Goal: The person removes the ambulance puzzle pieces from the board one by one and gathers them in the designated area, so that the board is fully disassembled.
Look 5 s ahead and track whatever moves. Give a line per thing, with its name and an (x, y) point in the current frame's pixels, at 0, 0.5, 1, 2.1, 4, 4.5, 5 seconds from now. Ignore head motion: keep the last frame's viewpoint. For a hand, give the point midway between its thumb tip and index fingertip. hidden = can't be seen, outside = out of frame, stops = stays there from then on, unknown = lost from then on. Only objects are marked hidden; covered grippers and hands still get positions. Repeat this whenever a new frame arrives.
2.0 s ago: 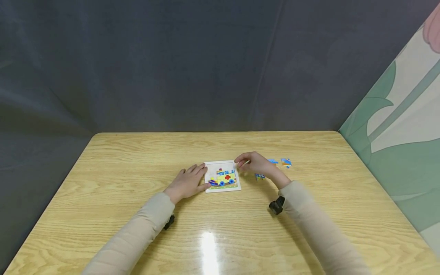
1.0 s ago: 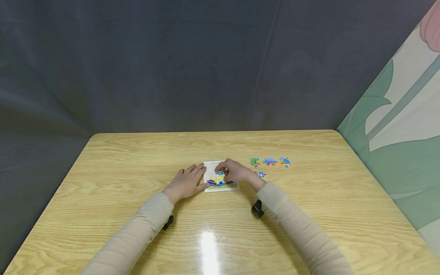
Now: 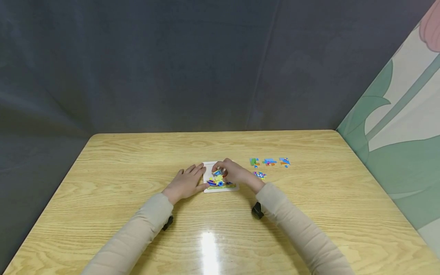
yellow puzzle piece with blue window and red siren: (218, 176) (218, 175) (219, 175) (240, 169) (274, 175) stops
right hand: (224, 176) (224, 174) (225, 171) (247, 162) (280, 169) (280, 168) (277, 164)

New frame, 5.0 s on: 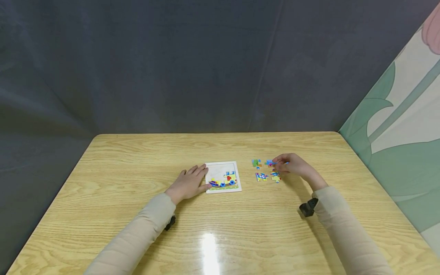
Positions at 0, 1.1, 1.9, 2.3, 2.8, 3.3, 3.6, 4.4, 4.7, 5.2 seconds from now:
puzzle piece with red cross: (230, 176) (230, 176) (230, 176) (230, 176) (230, 175) (229, 175) (230, 174) (263, 162) (274, 163) (287, 170)
right hand: (279, 165) (240, 171) (235, 176) (235, 177) (235, 176) (234, 174) (237, 171) (272, 157) (283, 158) (295, 166)

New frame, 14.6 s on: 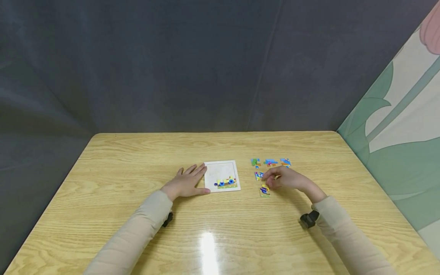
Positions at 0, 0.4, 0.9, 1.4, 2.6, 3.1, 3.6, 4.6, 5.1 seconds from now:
right hand: (272, 182) (262, 177) (243, 177) (231, 181) (228, 184) (229, 183) (228, 183) (227, 183) (230, 180)

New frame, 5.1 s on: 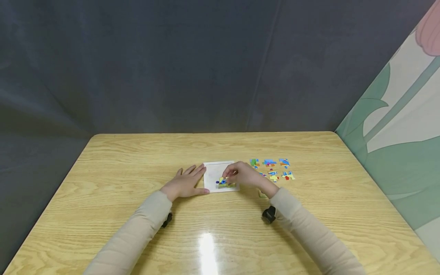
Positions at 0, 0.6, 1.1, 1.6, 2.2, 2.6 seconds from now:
edge puzzle piece with blue wheel and dark blue tab: (223, 182) (237, 176) (252, 176) (265, 179) (274, 186) (279, 189)
right hand: (229, 180) (246, 173) (260, 172) (272, 175) (281, 181) (286, 184)

